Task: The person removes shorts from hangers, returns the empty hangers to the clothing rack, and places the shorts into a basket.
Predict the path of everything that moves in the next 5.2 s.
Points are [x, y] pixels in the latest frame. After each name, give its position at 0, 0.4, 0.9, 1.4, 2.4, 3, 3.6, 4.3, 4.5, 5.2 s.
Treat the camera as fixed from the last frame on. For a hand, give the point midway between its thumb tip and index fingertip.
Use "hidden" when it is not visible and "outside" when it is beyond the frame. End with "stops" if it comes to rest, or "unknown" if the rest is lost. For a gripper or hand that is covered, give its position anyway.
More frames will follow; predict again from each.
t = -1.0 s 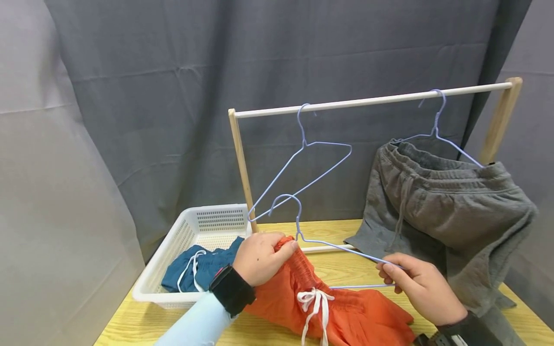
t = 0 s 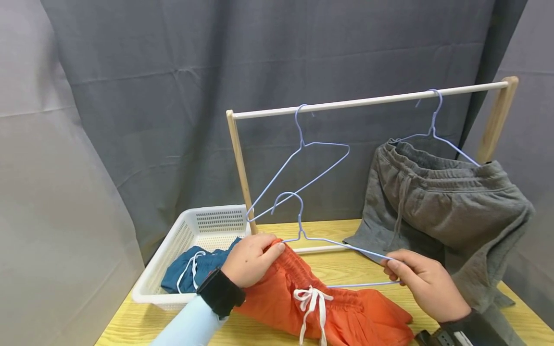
orange shorts with white drawstring: [322, 306] [317, 307] [311, 308] [311, 307] [305, 305] stops
light blue wire hanger: [310, 258] [313, 256] [319, 254] [329, 249] [347, 233] [358, 221] [388, 189] [385, 152] [378, 149] [367, 163]
left hand: [288, 248] [282, 250] [274, 254] [269, 255] [256, 251] [273, 258] [269, 256] [263, 252] stops
right hand: [390, 261] [395, 260] [402, 256] [416, 253] [436, 244] [443, 240] [460, 226] [439, 193] [427, 189] [413, 198]

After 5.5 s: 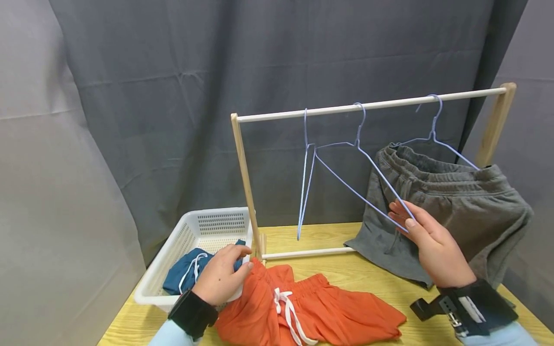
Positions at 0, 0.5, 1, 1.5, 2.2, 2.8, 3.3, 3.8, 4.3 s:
left hand: [261, 255] [257, 256] [250, 258] [236, 258] [215, 262] [199, 267] [188, 270] stops
right hand: [406, 209] [403, 223] [402, 237] [403, 240] [404, 244] [404, 248] [396, 252] [369, 259] [335, 269]

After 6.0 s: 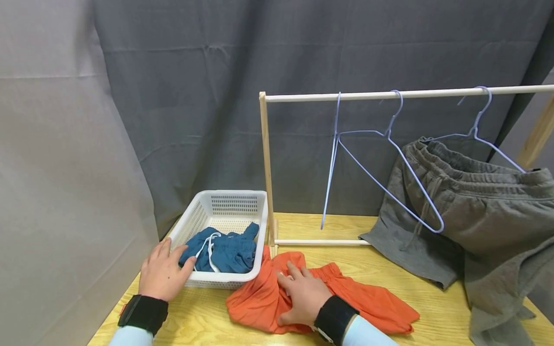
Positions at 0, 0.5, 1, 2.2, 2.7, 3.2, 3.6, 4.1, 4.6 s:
orange shorts with white drawstring: [315, 298] [315, 297] [320, 298] [324, 301] [306, 288] [289, 265] [270, 252] [254, 241] [240, 226]
right hand: [283, 295] [282, 296] [287, 288] [297, 277] [305, 256] [298, 235] [281, 224] [270, 214] [260, 202]

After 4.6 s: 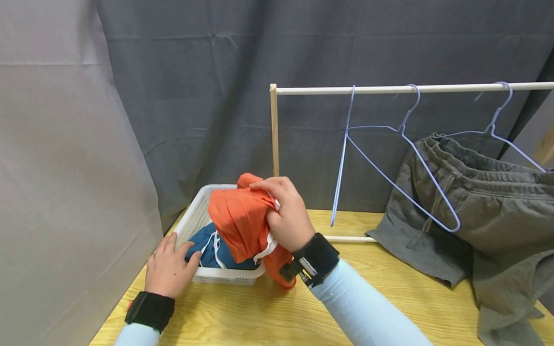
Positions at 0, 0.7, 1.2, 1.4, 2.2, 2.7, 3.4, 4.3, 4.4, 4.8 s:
orange shorts with white drawstring: [249, 223] [239, 190] [232, 160] [232, 159] [229, 192] [230, 211] [234, 224] [237, 214] stops
right hand: [270, 198] [258, 158] [253, 125] [253, 124] [248, 167] [247, 189] [251, 206] [258, 223] [260, 225] [264, 229]

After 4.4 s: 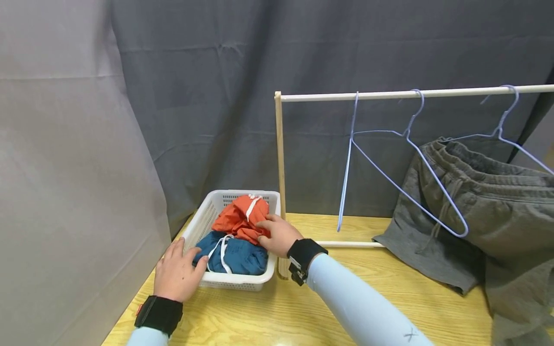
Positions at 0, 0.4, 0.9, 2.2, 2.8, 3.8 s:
right hand: [266, 229] [270, 233] [279, 239] [371, 261] [384, 269] [388, 272]

